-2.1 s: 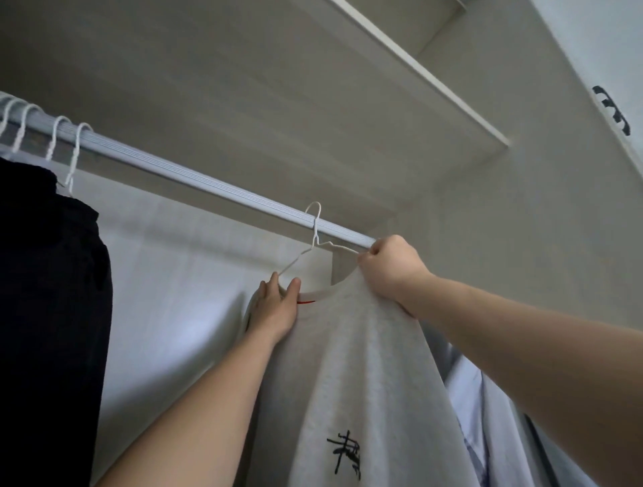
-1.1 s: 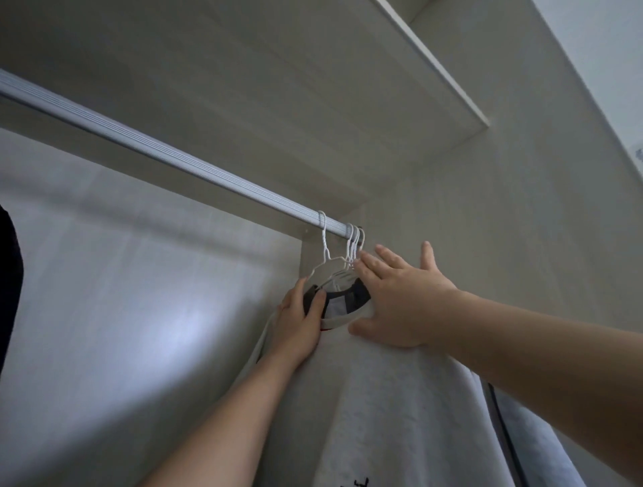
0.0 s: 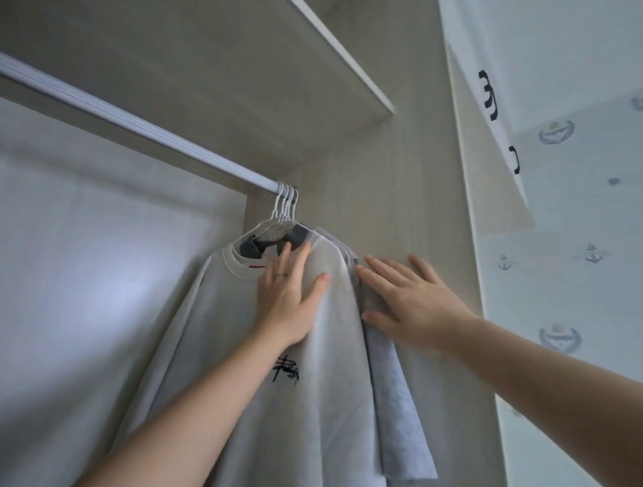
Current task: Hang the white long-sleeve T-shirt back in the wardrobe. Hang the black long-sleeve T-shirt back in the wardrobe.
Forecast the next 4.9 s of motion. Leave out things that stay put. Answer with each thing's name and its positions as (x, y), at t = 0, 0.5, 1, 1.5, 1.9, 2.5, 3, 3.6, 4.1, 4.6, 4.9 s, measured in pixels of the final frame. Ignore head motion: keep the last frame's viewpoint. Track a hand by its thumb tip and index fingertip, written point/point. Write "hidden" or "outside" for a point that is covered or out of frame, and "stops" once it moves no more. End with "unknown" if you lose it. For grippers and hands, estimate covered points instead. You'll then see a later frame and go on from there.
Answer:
left hand: (324, 272)/(306, 241) outside unknown
right hand: (363, 310)/(358, 261) outside unknown

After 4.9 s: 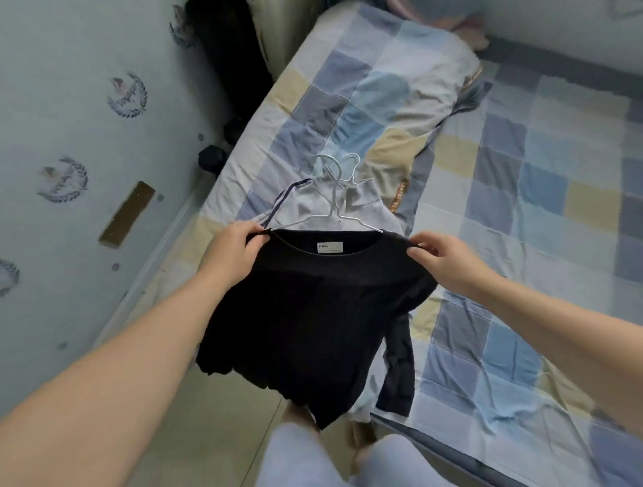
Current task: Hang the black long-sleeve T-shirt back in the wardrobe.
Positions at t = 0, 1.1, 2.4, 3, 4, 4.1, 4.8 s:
black long-sleeve T-shirt on hanger: (316, 321) outside hidden hidden hidden hidden hidden
left hand: (264, 235)/(264, 235) outside unknown
right hand: (407, 248)/(403, 249) outside unknown

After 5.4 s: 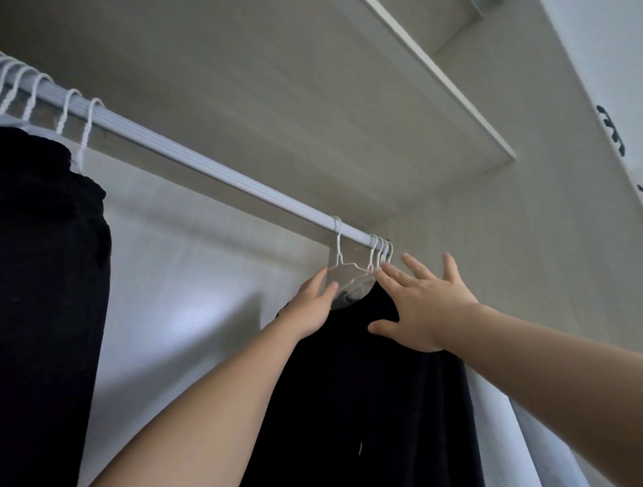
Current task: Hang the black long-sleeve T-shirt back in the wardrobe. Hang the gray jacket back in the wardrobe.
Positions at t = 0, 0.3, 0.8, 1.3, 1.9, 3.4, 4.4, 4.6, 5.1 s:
black long-sleeve T-shirt on hanger: (362, 407) (390, 408) (387, 422) outside stops
left hand: (336, 280)/(326, 264) (369, 291)/(358, 279) (371, 294)/(358, 280) (498, 375)/(472, 315) unknown
right hand: (364, 318)/(373, 260) (397, 330)/(406, 277) (404, 336)/(412, 280) (570, 449)/(536, 354) unknown

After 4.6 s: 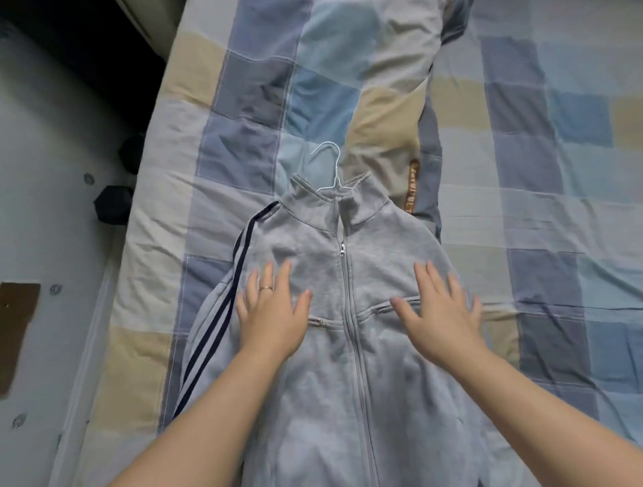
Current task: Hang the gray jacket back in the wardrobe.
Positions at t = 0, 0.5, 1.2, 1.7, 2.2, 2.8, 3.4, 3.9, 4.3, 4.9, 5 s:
gray zip jacket on hanger: (347, 351) (349, 323) (368, 401) outside hidden hidden hidden hidden hidden hidden hidden
left hand: (305, 287)/(285, 258) (286, 210)/(274, 203) (267, 296)/(263, 300) unknown
right hand: (393, 293)/(416, 259) (382, 225)/(400, 200) (470, 267)/(499, 291) unknown

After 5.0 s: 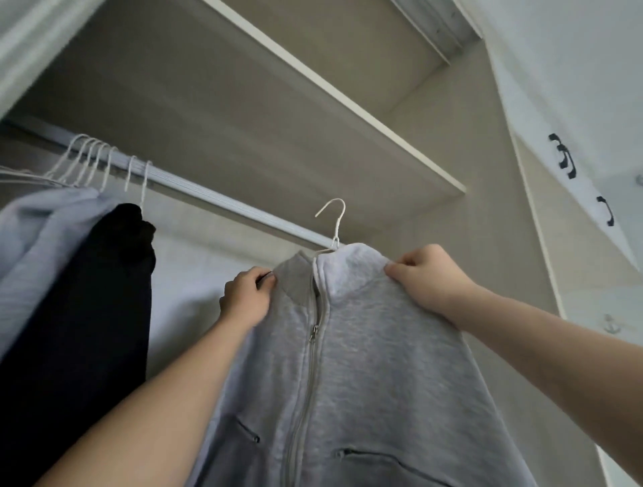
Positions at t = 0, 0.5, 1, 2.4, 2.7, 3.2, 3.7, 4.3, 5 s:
gray zip jacket on hanger: (342, 382) (302, 347) (302, 349) (381, 395) (380, 396) (368, 410) (350, 356) stops
black pants on hanger: (90, 336) (90, 336) (90, 336) (90, 336) (90, 336) (90, 336) (90, 336) (79, 397) (205, 378)
left hand: (271, 275)/(274, 280) (284, 242)/(278, 253) (285, 259)/(278, 265) (364, 301)/(346, 288) (360, 302)/(345, 287) (320, 308)/(310, 284) (239, 283)/(233, 248) (133, 238)/(128, 244) (179, 240)/(145, 216)
right hand: (387, 265)/(401, 286) (316, 249)/(324, 264) (310, 264)/(316, 279) (367, 333)/(372, 289) (368, 332)/(374, 290) (354, 315)/(359, 275) (272, 311)/(281, 268) (202, 277)/(214, 253) (247, 249)/(220, 264)

